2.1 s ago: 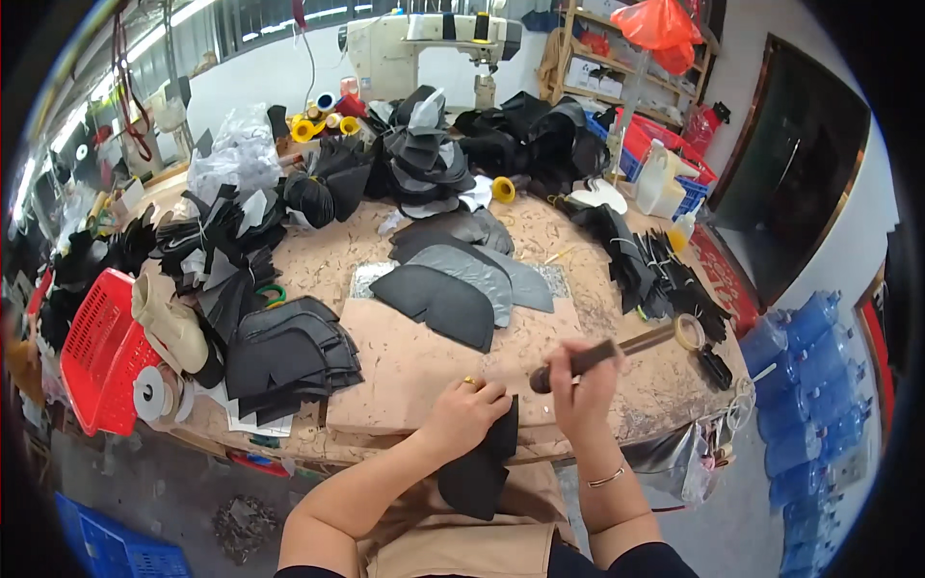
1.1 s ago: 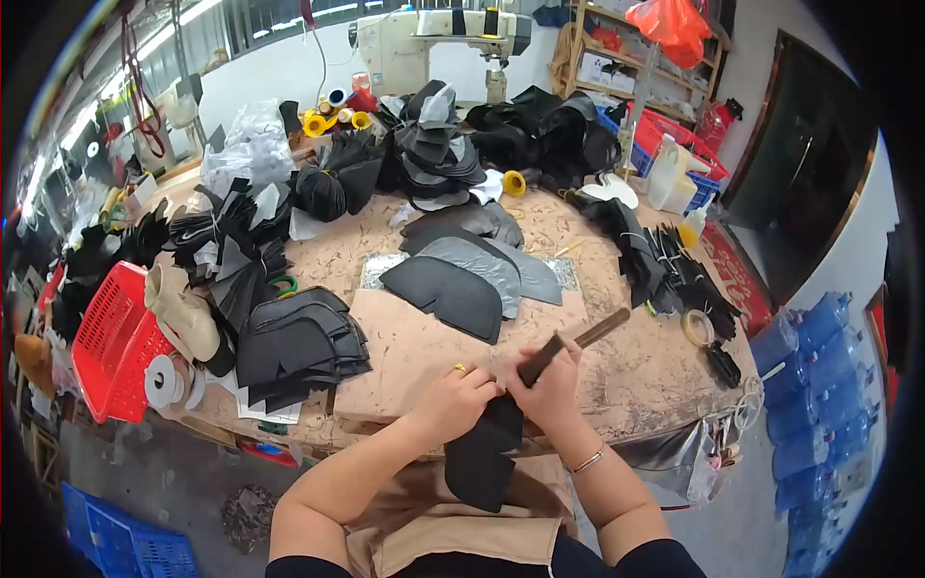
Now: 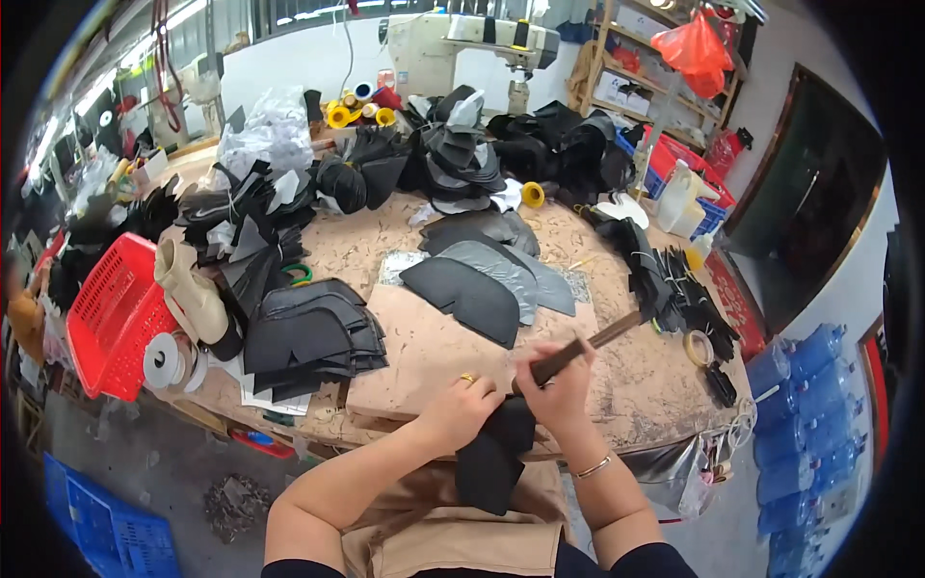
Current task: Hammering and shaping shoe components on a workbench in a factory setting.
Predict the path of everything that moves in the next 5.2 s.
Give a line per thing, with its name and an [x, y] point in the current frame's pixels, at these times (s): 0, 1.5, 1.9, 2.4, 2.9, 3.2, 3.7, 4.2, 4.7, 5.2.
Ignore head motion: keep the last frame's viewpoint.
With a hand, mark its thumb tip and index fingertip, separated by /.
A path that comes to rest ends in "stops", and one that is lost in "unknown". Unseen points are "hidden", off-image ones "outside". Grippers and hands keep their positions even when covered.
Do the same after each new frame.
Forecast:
cobbler's hammer: [562, 358] [557, 358] [575, 352] [574, 362] [575, 359] [575, 355] [549, 353] [560, 361] [547, 352] [593, 353]
black notched leather shoe piece: [494, 454] [490, 448] [497, 439] [494, 443] [496, 442] [496, 441] [495, 442] [495, 443] [496, 441] [498, 432]
left hand: [483, 407]/[497, 399] [492, 400]/[503, 391] [507, 394]/[515, 391] [504, 399]/[519, 392] [497, 401]/[513, 391] [498, 400]/[512, 389] [495, 404]/[506, 395] [490, 408]/[502, 396] [489, 410]/[498, 396] [513, 396]/[521, 390]
right hand: [516, 362]/[531, 355] [518, 366]/[531, 359] [546, 357]/[562, 348] [530, 363]/[548, 356] [538, 358]/[554, 349] [533, 355]/[548, 351] [523, 358]/[537, 353] [521, 361]/[537, 350] [513, 362]/[528, 351] [550, 353]/[568, 344]

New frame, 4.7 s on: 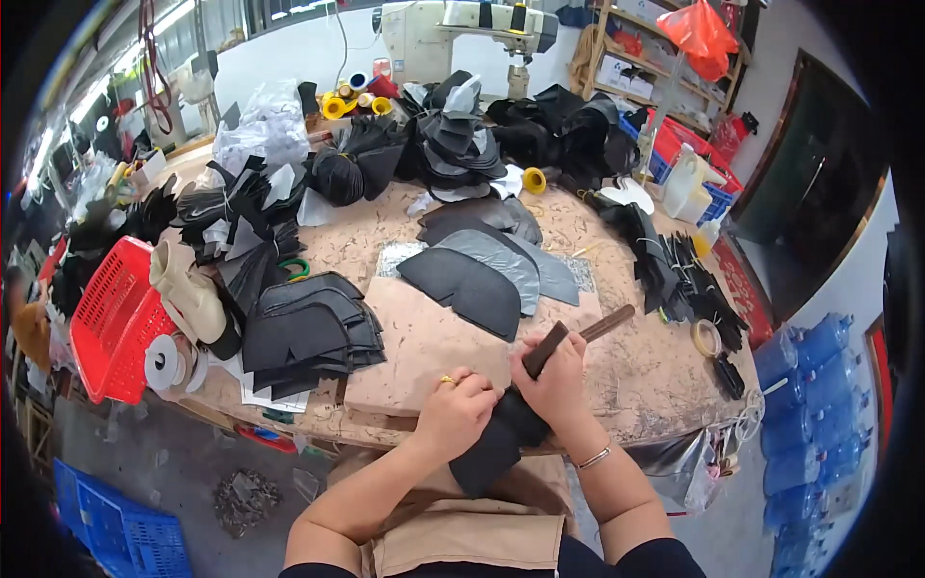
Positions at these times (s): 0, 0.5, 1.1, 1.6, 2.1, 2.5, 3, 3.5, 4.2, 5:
cobbler's hammer: [549, 347] [596, 348] [607, 371] [577, 352] [591, 364] [572, 361] [601, 345] [590, 344] [598, 351] [560, 342]
black notched leather shoe piece: [497, 438] [500, 428] [502, 431] [499, 430] [497, 427] [492, 428] [532, 412] stops
left hand: [490, 406]/[499, 392] [515, 391]/[523, 385] [501, 398]/[519, 394] [497, 399]/[509, 393] [493, 398]/[505, 393] [482, 399]/[496, 397] [533, 379]/[541, 374] [527, 381]/[535, 378] [512, 384]/[525, 380] [512, 381]/[518, 375]
right hand: [514, 357]/[529, 345] [552, 348]/[571, 339] [560, 364]/[580, 356] [540, 359]/[556, 351] [545, 356]/[563, 353] [526, 360]/[545, 352] [576, 344]/[594, 337] [556, 347]/[572, 339] [554, 345]/[568, 336] [533, 345]/[548, 339]

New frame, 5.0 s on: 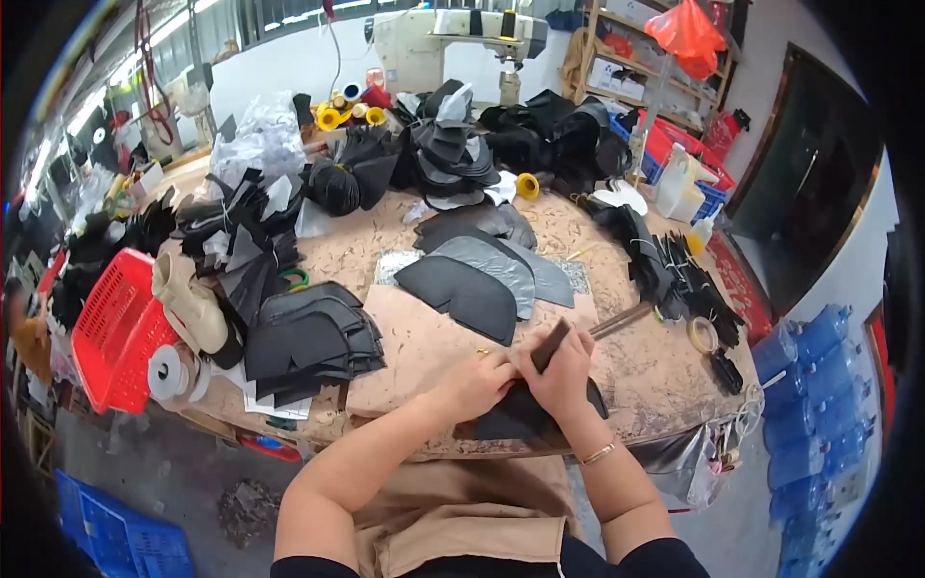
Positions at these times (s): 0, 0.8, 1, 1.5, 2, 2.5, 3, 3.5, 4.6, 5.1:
cobbler's hammer: [554, 344] [554, 343] [550, 342] [541, 351] [543, 345] [540, 345] [557, 347] [574, 347] [556, 342] [575, 348]
left hand: [508, 384]/[514, 378] [495, 386]/[505, 379] [490, 393]/[501, 385] [485, 390]/[492, 380] [485, 401]/[495, 389] [485, 404]/[492, 394] [483, 408]/[494, 392] [513, 383]/[517, 380] [490, 403]/[504, 385] [490, 404]/[502, 388]
right hand: [526, 348]/[541, 341] [520, 349]/[535, 340] [520, 350]/[535, 339] [509, 356]/[524, 345] [506, 353]/[521, 343] [505, 352]/[520, 341] [508, 355]/[525, 342] [541, 348]/[560, 338] [524, 352]/[541, 340] [534, 346]/[552, 339]

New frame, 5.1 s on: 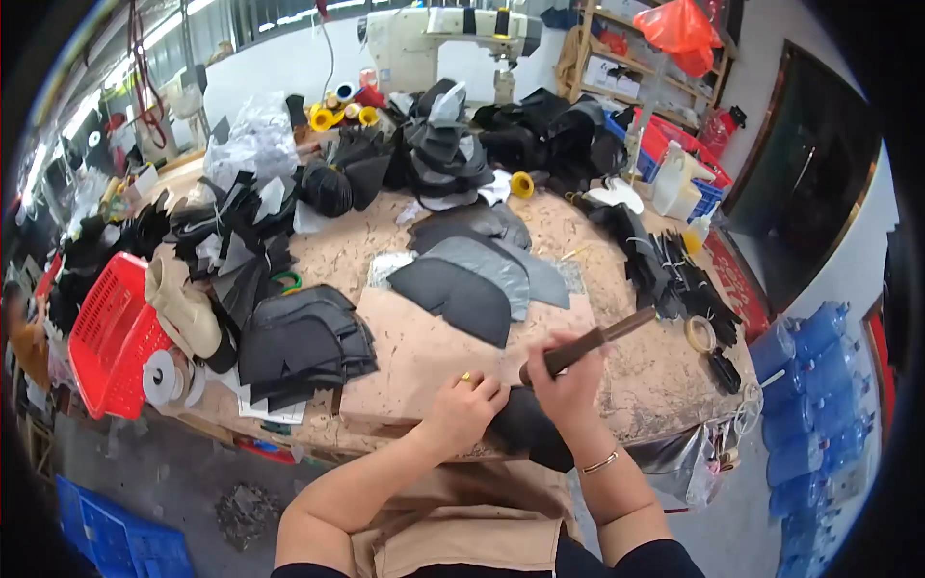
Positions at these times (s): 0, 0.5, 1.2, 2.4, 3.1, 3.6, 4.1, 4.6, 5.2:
cobbler's hammer: [574, 350] [545, 345] [584, 353] [546, 346] [534, 336] [539, 341] [599, 348] [596, 385] [598, 390]
black notched leather shoe piece: [530, 428] [527, 428] [527, 439] [526, 439] [524, 439] [525, 441] [430, 402] [247, 355] [266, 349]
left hand: [488, 406]/[500, 390] [489, 401]/[502, 390] [491, 399]/[512, 390] [483, 391]/[502, 384] [479, 425]/[493, 405] [502, 447]/[514, 429] [395, 387]/[403, 361] [271, 380]/[259, 364] [277, 375]/[278, 346]
right hand: [533, 348]/[551, 340] [516, 354]/[532, 343] [546, 354]/[563, 344] [522, 350]/[540, 341] [504, 351]/[516, 337] [502, 349]/[517, 334] [569, 342]/[591, 336] [566, 379]/[589, 364] [567, 382]/[586, 373]

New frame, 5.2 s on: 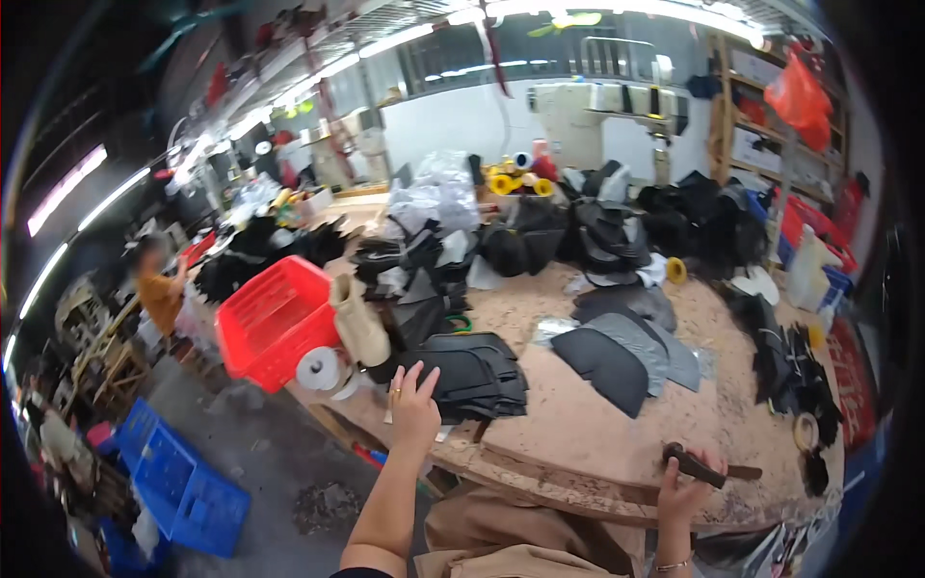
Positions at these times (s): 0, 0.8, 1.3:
black notched leather shoe piece: [604, 367] [594, 369] [616, 385]
left hand: [428, 397]/[438, 374] [611, 378]/[630, 356] [601, 352]/[599, 322]

